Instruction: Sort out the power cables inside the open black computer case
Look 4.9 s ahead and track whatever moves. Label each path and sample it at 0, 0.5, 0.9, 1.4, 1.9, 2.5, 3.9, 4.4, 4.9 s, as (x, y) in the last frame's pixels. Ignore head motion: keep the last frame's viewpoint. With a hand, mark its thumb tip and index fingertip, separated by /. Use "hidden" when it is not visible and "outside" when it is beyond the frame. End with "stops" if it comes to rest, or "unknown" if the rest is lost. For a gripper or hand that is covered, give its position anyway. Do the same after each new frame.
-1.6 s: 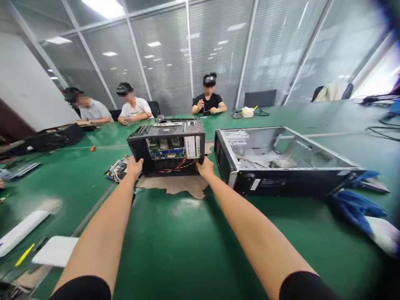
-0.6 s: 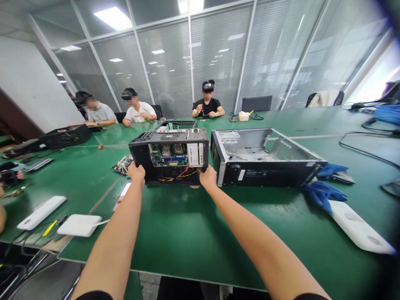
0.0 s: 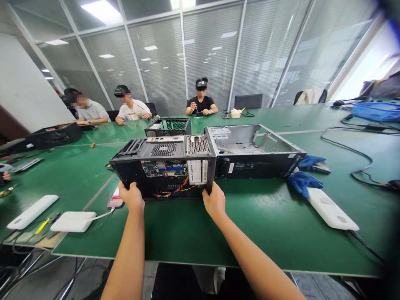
open black computer case: (166, 167) (166, 182) (185, 185) (205, 176) (206, 171) stops
red, yellow and black power cable bundle: (174, 192) (174, 192) (174, 192) (174, 192) (174, 192) (174, 192) (194, 197) (197, 199) (198, 199)
left hand: (134, 183)/(130, 178) (127, 197)/(121, 194) (142, 204)/(131, 197) (169, 198)/(155, 186) (172, 195)/(159, 182) (175, 192)/(161, 178) (190, 188)/(190, 188) (198, 193)/(199, 195) (198, 202)/(197, 196)
right hand: (207, 191)/(207, 182) (215, 219)/(215, 209) (234, 225)/(233, 215) (246, 201)/(245, 196) (245, 195)/(245, 188) (245, 192)/(246, 187) (196, 202)/(195, 190) (203, 202)/(200, 200) (201, 199)/(202, 200)

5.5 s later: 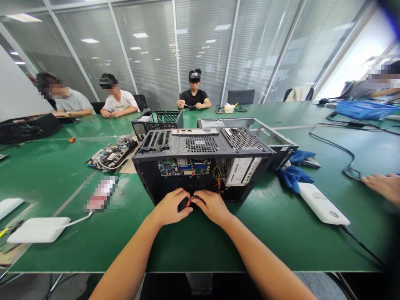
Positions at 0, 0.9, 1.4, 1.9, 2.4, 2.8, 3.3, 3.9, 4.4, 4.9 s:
left hand: (191, 210)/(192, 201) (192, 200)/(191, 196) (192, 216)/(193, 215) (192, 209)/(189, 208) (191, 207)/(190, 204) (190, 205)/(194, 205) (186, 199)/(189, 197) (179, 190)/(181, 192) (185, 199)/(187, 197) (181, 187)/(182, 191)
right hand: (194, 199)/(193, 197) (199, 194)/(195, 192) (194, 203)/(191, 202) (194, 205)/(191, 199) (196, 201)/(194, 206) (196, 207)/(194, 209) (193, 205)/(199, 207) (189, 200)/(193, 204) (190, 208)/(194, 212) (190, 194)/(191, 194)

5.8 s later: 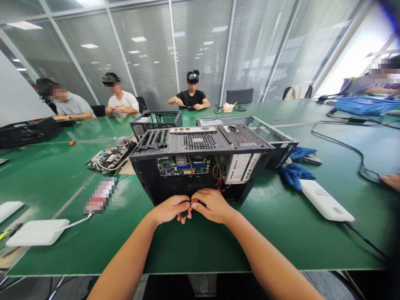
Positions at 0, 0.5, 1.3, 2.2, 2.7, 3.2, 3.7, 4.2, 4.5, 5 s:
left hand: (193, 204)/(190, 210) (191, 207)/(193, 212) (192, 205)/(189, 209) (191, 206)/(190, 211) (190, 203)/(191, 206) (187, 204)/(188, 203) (189, 204)/(189, 206) (190, 203)/(187, 210) stops
right hand: (192, 204)/(193, 205) (192, 203)/(192, 206) (192, 198)/(197, 204) (190, 204)/(191, 202) (190, 202)/(193, 203) (190, 201)/(194, 203) (191, 201)/(192, 200) (192, 200)/(188, 196) (190, 204)/(190, 200) (191, 204)/(193, 205)

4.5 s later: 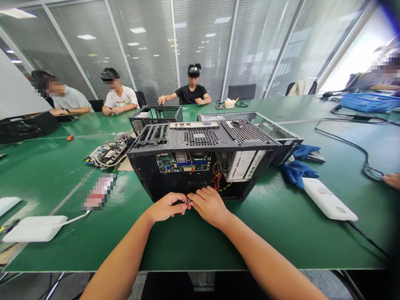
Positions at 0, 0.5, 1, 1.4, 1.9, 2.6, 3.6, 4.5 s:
right hand: (190, 201)/(189, 197) (191, 202)/(193, 203) (191, 203)/(193, 203) (192, 201)/(192, 200) (193, 201)/(195, 204) (192, 202)/(193, 205) (192, 201)/(195, 206) (191, 195)/(191, 199)

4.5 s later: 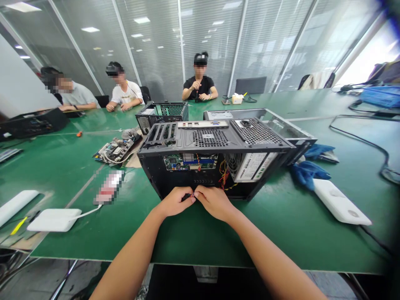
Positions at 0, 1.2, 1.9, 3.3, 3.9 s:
left hand: (195, 198)/(191, 202) (194, 202)/(189, 205) (194, 201)/(193, 200) (196, 206)/(192, 207) (196, 207)/(191, 208)

